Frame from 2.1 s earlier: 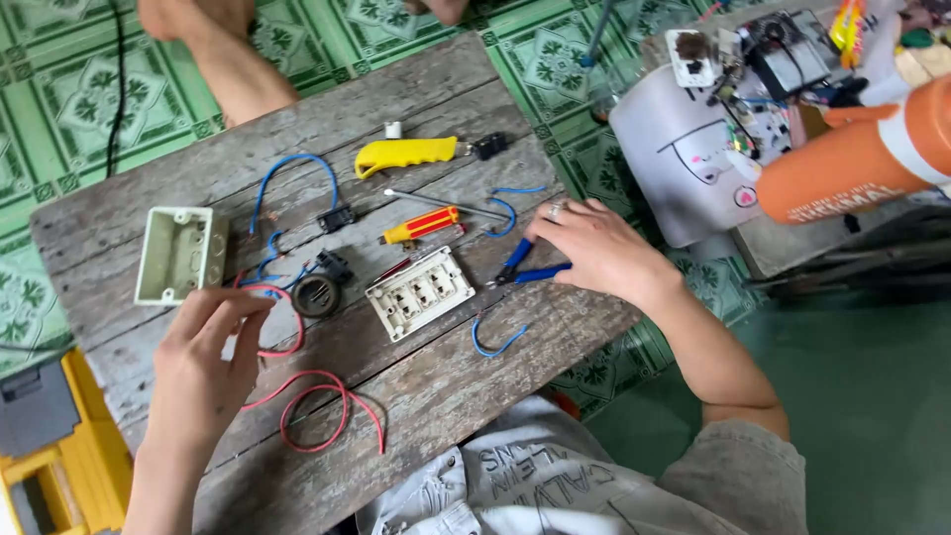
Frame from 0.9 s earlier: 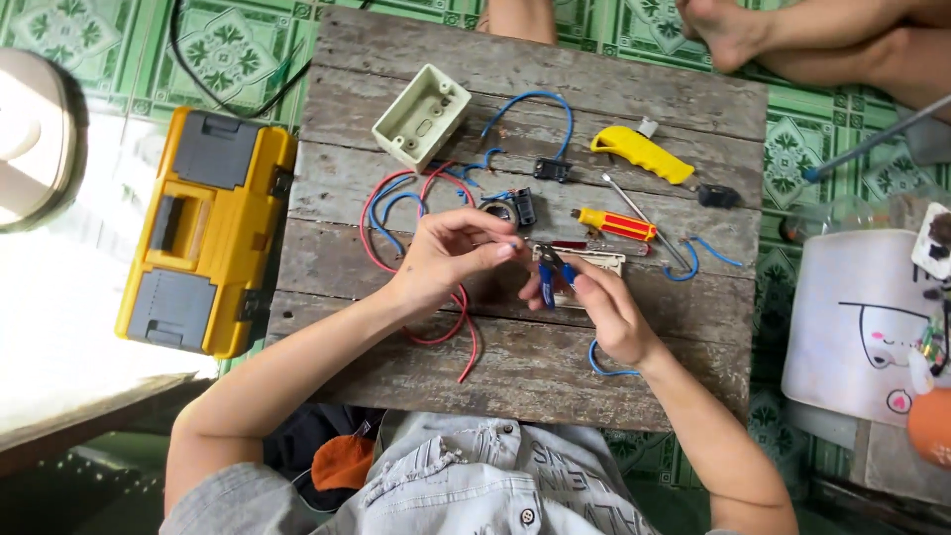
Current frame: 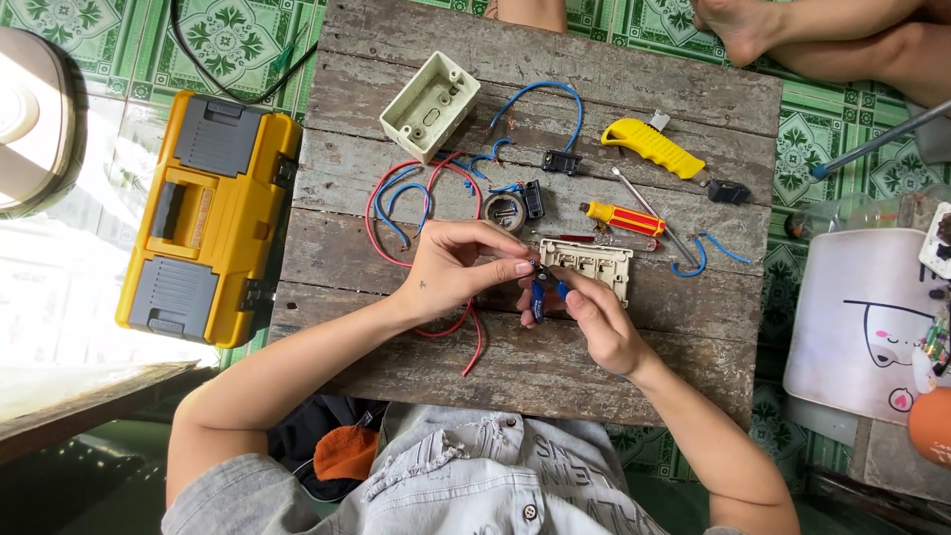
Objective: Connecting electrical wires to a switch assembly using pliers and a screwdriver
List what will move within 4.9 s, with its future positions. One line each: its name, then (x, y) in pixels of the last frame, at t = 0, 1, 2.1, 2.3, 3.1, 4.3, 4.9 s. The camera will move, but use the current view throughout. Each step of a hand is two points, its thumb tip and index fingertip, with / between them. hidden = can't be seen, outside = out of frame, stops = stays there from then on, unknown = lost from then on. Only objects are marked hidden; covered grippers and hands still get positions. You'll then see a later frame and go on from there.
blue-handled cutting pliers: (545, 285) (544, 290) (548, 297) (549, 297) (551, 302) (565, 307) (564, 308)
left hand: (543, 279)/(539, 256) (533, 277)/(529, 235) (532, 278)/(521, 230) (532, 278)/(520, 226) (531, 282)/(523, 219) (534, 300)/(530, 233) (531, 302)/(525, 244)
right hand: (571, 290)/(525, 291) (570, 293)/(532, 298) (567, 294)/(535, 305) (566, 295)/(534, 308) (572, 297)/(536, 313) (569, 321)/(542, 290) (565, 325)/(538, 288)

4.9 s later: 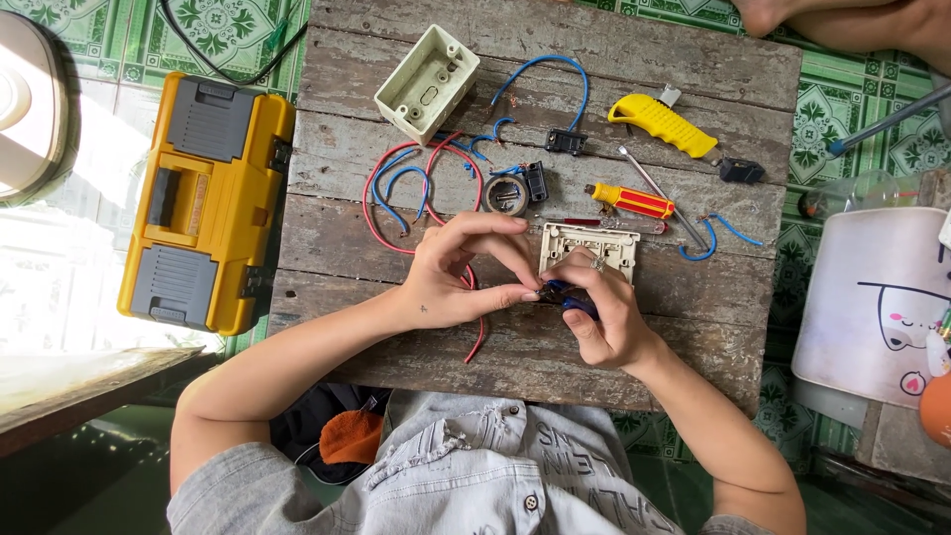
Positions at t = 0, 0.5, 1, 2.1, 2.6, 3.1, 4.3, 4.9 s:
blue-handled cutting pliers: (568, 296) (562, 291) (559, 292) (586, 281) (563, 293) (564, 297) (560, 305) (560, 304)
tiny wire piece: hidden hidden hidden (529, 257) (535, 260) (538, 269) (534, 280) (533, 279)
left hand: (532, 291)/(526, 231) (534, 278)/(522, 210) (537, 272)/(523, 191) (530, 262)/(516, 180) (535, 267)/(524, 182) (539, 278)/(534, 194) (527, 287)/(547, 213) (528, 288)/(547, 209)
right hand: (568, 314)/(540, 276) (575, 298)/(542, 289) (576, 290)/(545, 308) (544, 330)/(569, 286) (568, 313)/(525, 285) (568, 314)/(528, 296) (569, 321)/(528, 298) (567, 319)/(534, 325)

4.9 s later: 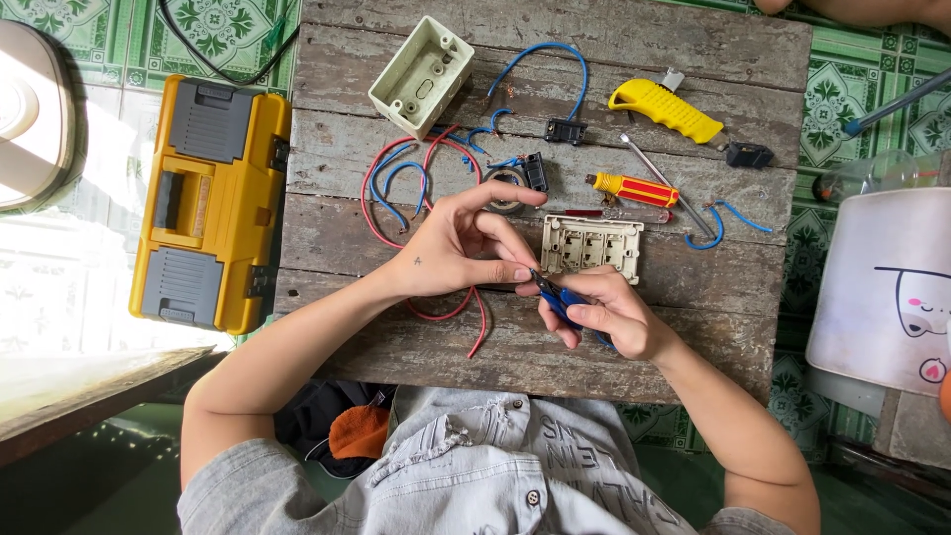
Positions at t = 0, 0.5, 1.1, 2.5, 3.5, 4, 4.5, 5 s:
blue-handled cutting pliers: (560, 297) (560, 297) (562, 306) (573, 304) (573, 292) (597, 275) (600, 306) (598, 319)
tiny wire piece: (532, 272) (534, 272) hidden hidden hidden (535, 255) (550, 279) hidden
left hand: (528, 282)/(545, 201) (529, 282)/(546, 201) (531, 297)/(551, 211) (534, 293)/(540, 217) (526, 273)/(535, 196) (526, 255)/(527, 180) (550, 285)/(554, 200) (546, 298)/(558, 204)
right hand: (568, 313)/(535, 319) (571, 312)/(531, 301) (567, 326)/(526, 305) (562, 319)/(540, 280) (560, 304)/(543, 269) (573, 286)/(565, 247) (554, 279)/(559, 285) (558, 295)/(558, 297)

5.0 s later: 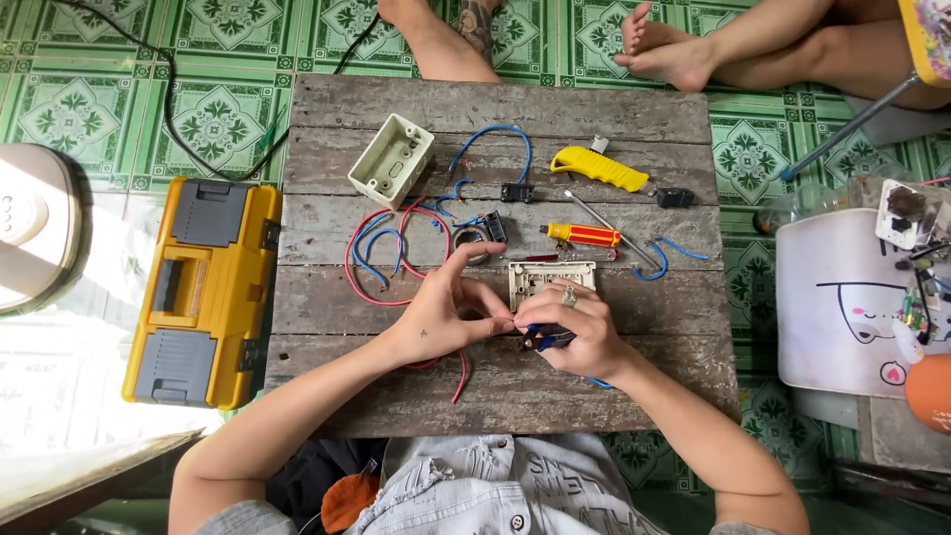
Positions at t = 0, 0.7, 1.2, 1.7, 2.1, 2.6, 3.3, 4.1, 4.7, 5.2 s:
blue-handled cutting pliers: (547, 339) (629, 230) (645, 212) (619, 227) stops
left hand: (509, 333)/(509, 250) (495, 295)/(485, 230) (491, 289)/(481, 226) (497, 292)/(477, 215) (512, 321)/(509, 246) (516, 324)/(511, 238) (493, 287)/(493, 227) (501, 297)/(510, 288) (517, 326)/(517, 269) (521, 344)/(525, 276)
right hand: (518, 327)/(517, 329) (618, 226)/(616, 214) (637, 228)/(646, 198) (610, 227)/(609, 210) (541, 314)/(532, 317) (524, 317)/(524, 321) (542, 299)/(549, 304) (547, 300)/(539, 308) (519, 321)/(519, 332) (519, 334)/(519, 344)

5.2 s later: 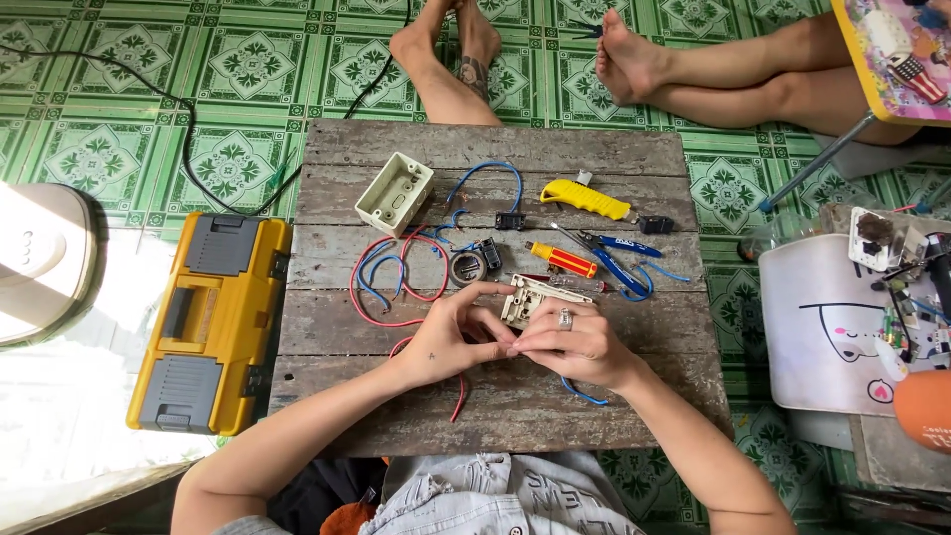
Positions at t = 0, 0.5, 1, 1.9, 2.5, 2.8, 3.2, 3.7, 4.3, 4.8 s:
blue-handled cutting pliers: (614, 253) (614, 253) (615, 248) (551, 317) (534, 321) (534, 320) (534, 319) (531, 316) (530, 315) (597, 306)
left hand: (517, 358)/(519, 295) (515, 351)/(520, 296) (489, 313)/(485, 285) (491, 306)/(487, 282) (493, 307)/(492, 303) (490, 306)/(489, 304) (492, 306)/(491, 302) (488, 304)/(487, 294) (488, 301)/(487, 286) (512, 320)/(515, 317)
right hand: (514, 346)/(515, 354) (524, 345)/(529, 349) (615, 262)/(623, 241) (537, 329)/(533, 294) (524, 325)/(525, 289) (521, 326)/(522, 290) (524, 322)/(522, 291) (527, 318)/(525, 290) (528, 318)/(526, 291) (589, 309)/(586, 288)

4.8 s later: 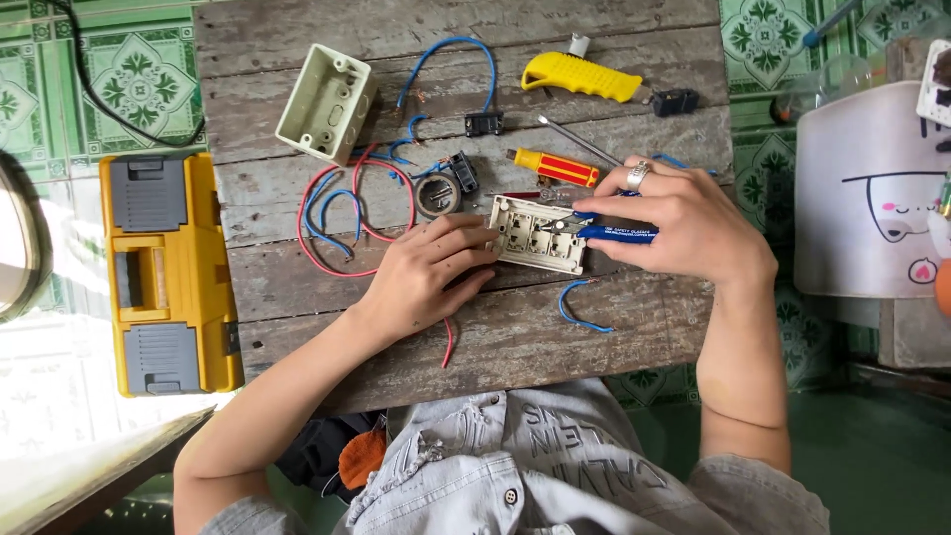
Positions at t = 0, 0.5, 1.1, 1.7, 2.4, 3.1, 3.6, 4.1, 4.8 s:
blue-handled cutting pliers: (602, 227) (577, 244) (578, 248) (566, 249) (560, 256) (558, 257) (557, 260) (582, 231) (580, 220)
cream switch plate: (538, 235) (534, 232) (522, 235) (513, 229) (515, 230) stops
left hand: (495, 263)/(498, 259) (484, 249)/(492, 248) (502, 281)/(494, 269) (503, 287)/(487, 265) (498, 285)/(495, 261) (496, 289)/(501, 267) (494, 290)/(500, 269) (494, 287)/(502, 268) (491, 283)/(497, 266)
right hand: (592, 237)/(587, 210) (571, 260)/(565, 231) (573, 260)/(565, 233) (556, 263)/(553, 237) (551, 267)/(550, 243) (552, 272)/(545, 243) (551, 276)/(543, 243) (574, 244)/(572, 210) (576, 231)/(570, 197)

